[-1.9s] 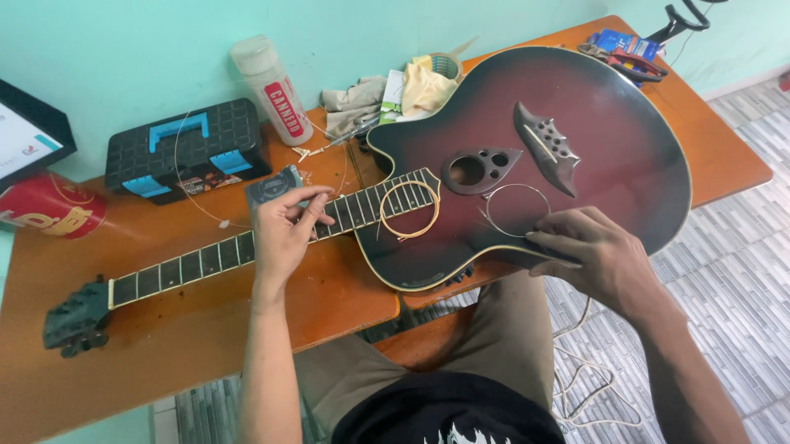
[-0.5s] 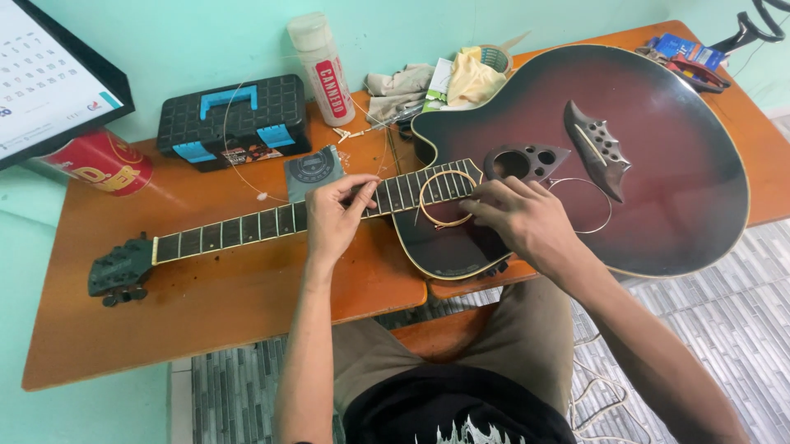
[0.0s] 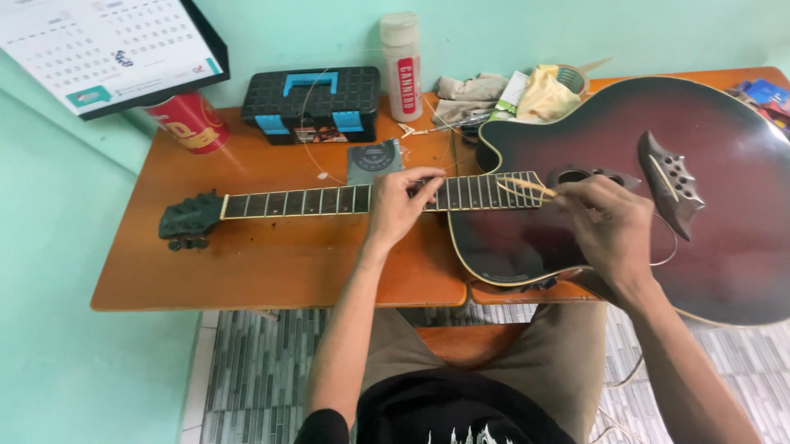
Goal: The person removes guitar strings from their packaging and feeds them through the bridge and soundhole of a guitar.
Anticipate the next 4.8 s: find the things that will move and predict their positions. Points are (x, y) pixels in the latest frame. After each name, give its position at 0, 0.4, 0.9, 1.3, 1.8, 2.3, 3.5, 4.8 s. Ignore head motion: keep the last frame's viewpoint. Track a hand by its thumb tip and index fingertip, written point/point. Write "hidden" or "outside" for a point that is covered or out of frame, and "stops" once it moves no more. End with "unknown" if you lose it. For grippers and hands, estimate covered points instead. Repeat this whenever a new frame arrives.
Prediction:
coiled bronze guitar strings: (526, 189) (511, 180) (401, 132) (394, 148) stops
thin silver guitar strings: (657, 241) (657, 241) (657, 241) (657, 241) (657, 241) (640, 237) (569, 197) (550, 204)
left hand: (442, 181)/(445, 175) (489, 182)/(494, 190) (392, 132)/(396, 140) (389, 149)/(373, 148) (387, 151)/(375, 149) (454, 165)/(454, 164) (542, 213)/(544, 198) (521, 189)/(528, 179)
right hand: (558, 194)/(555, 194) (543, 187)/(540, 185) (627, 219)/(621, 219) (659, 251)/(643, 254) (669, 262)/(667, 256) (637, 271)/(640, 256) (592, 197)/(600, 191) (567, 182)/(571, 176)

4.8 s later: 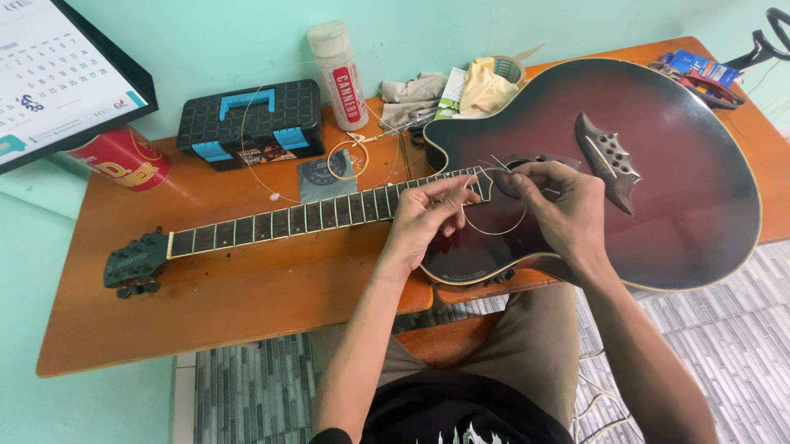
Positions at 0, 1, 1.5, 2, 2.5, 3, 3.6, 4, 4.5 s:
thin silver guitar strings: (494, 201) (500, 197) (495, 200) (497, 203) (478, 215) (465, 163) (476, 184) (484, 174) (468, 173)
left hand: (466, 189)/(473, 178) (467, 187)/(471, 180) (469, 188)/(468, 177) (439, 178)/(455, 164) (457, 183)/(465, 178) (435, 171)/(448, 164) (447, 177)/(466, 188) (456, 180)/(472, 193) (439, 171)/(456, 182)
right hand: (509, 176)/(512, 169) (527, 175)/(527, 171) (517, 175)/(517, 171) (523, 178)/(522, 173) (481, 176)/(489, 146) (506, 177)/(497, 175) (495, 188)/(494, 181) (507, 184)/(499, 182) (569, 158)/(528, 154)

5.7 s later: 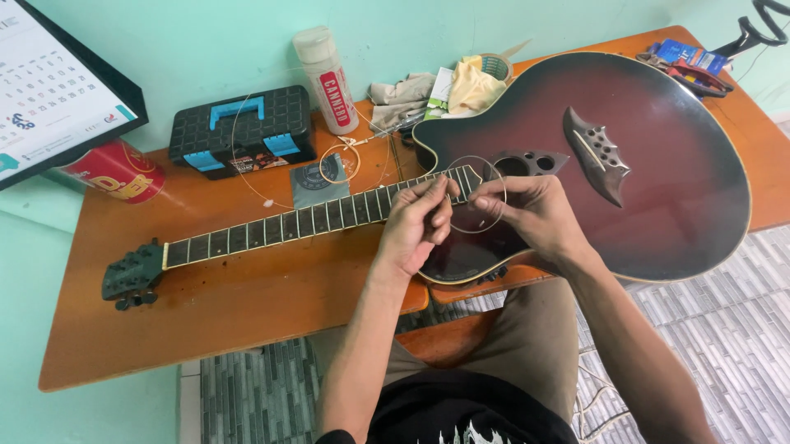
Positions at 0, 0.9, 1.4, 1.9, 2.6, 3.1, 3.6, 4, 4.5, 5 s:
thin silver guitar strings: (473, 194) (480, 187) (464, 181) (486, 172) (490, 188) (462, 179) (491, 182) (491, 189) (475, 193) (482, 186)
left hand: (442, 179)/(456, 190) (451, 178)/(467, 191) (433, 174)/(452, 187) (461, 187)/(478, 195) (452, 184)/(469, 194) (427, 176)/(447, 184) (456, 187)/(473, 200) (453, 188)/(469, 203) (444, 187)/(459, 201) (458, 190)/(475, 200)
right hand: (470, 202)/(469, 196) (512, 190)/(512, 148) (513, 190)/(507, 183) (498, 196)/(476, 204) (518, 211)/(480, 177) (545, 197)/(554, 202) (504, 193)/(500, 192) (521, 177)/(563, 155) (538, 193)/(541, 193) (514, 193)/(514, 188)

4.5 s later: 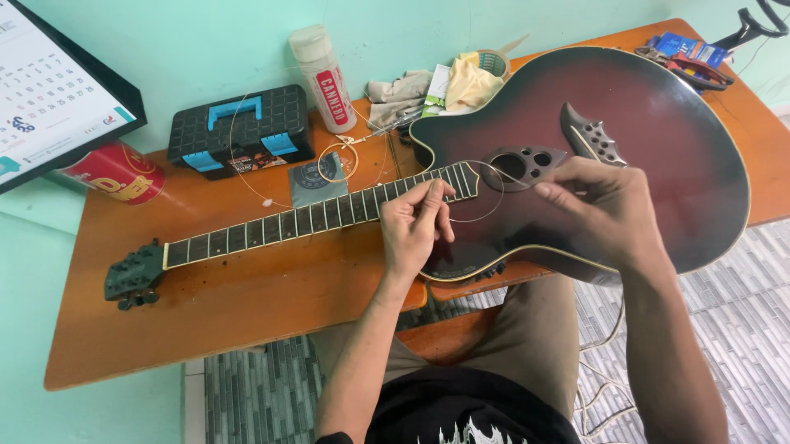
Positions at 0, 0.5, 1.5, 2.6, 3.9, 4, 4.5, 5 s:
thin silver guitar strings: (472, 191) (479, 184) (494, 219) (486, 203) (500, 203) (494, 199) (466, 215) (459, 194)
left hand: (440, 185)/(456, 199) (454, 188)/(472, 197) (469, 210)/(482, 224) (422, 181)/(469, 190) (470, 204)/(474, 164) (460, 194)/(461, 162) (454, 193)/(466, 173) (399, 178)/(424, 131)
right hand: (535, 190)/(538, 190) (512, 190)/(512, 186) (540, 172)/(538, 166) (508, 190)/(505, 162) (514, 196)/(516, 174) (527, 190)/(524, 165) (590, 149)/(586, 150) (604, 149)/(601, 157)

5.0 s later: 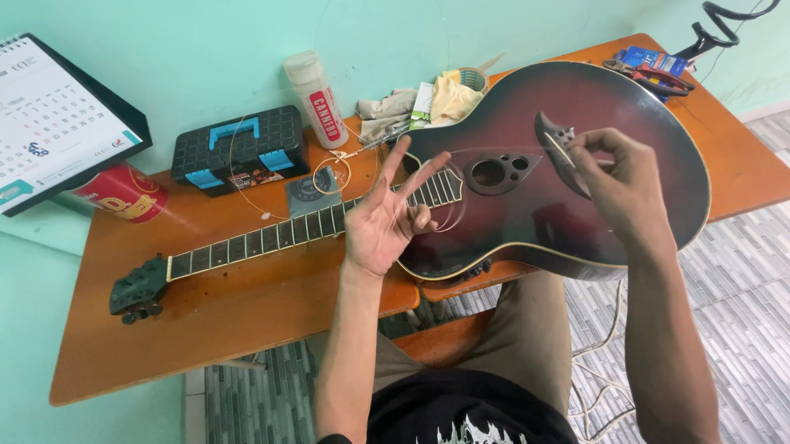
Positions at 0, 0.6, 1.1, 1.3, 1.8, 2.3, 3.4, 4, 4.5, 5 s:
thin silver guitar strings: (442, 195) (472, 207) (460, 172) (433, 201) (373, 213) (464, 202) (472, 189) (461, 161) (445, 187) (439, 194)
left hand: (385, 180)/(408, 139) (399, 176)/(462, 154) (340, 176)/(379, 131) (366, 174)/(381, 139) (327, 189)/(346, 170) (247, 223)/(254, 223) (444, 215)/(452, 215) (436, 179)/(440, 181) (387, 200)/(387, 200) (384, 203)/(385, 205)
right hand: (571, 149)/(568, 156) (495, 167)/(482, 142) (522, 183)/(507, 175) (557, 161)/(529, 141) (566, 151)/(568, 153) (580, 152)/(573, 162) (547, 142)/(543, 142) (566, 126)/(570, 129) (507, 171)/(505, 168) (509, 177)/(509, 175)

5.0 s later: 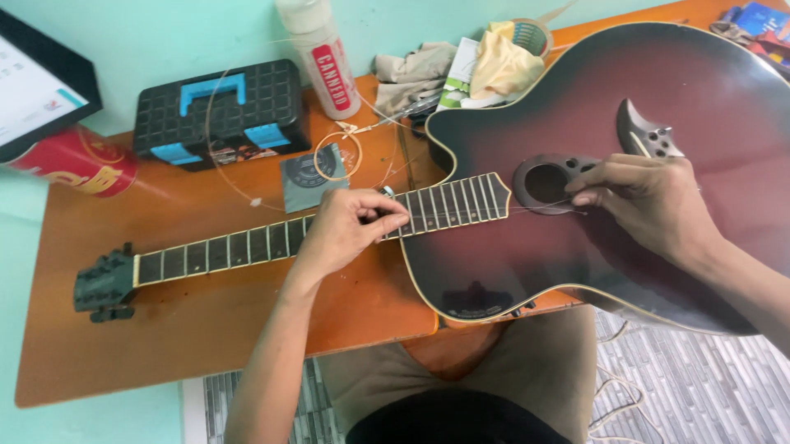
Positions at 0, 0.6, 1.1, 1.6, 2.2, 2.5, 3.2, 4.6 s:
thin silver guitar strings: (481, 210) (496, 205) (494, 202) (511, 208) (516, 204) (517, 195) (527, 199) (521, 201)
left hand: (409, 218)/(410, 220) (405, 217)/(407, 222) (407, 219)/(411, 214) (482, 205)/(488, 213) (480, 196)/(498, 198) (487, 195)/(504, 196) (493, 204)/(510, 202) (471, 212)/(488, 214)
right hand: (576, 192)/(577, 190) (609, 186)/(567, 197) (570, 210)/(558, 202) (578, 214)/(554, 210) (568, 203)/(575, 182) (540, 294)/(529, 204) (570, 202)/(559, 202) (592, 177)/(580, 176)

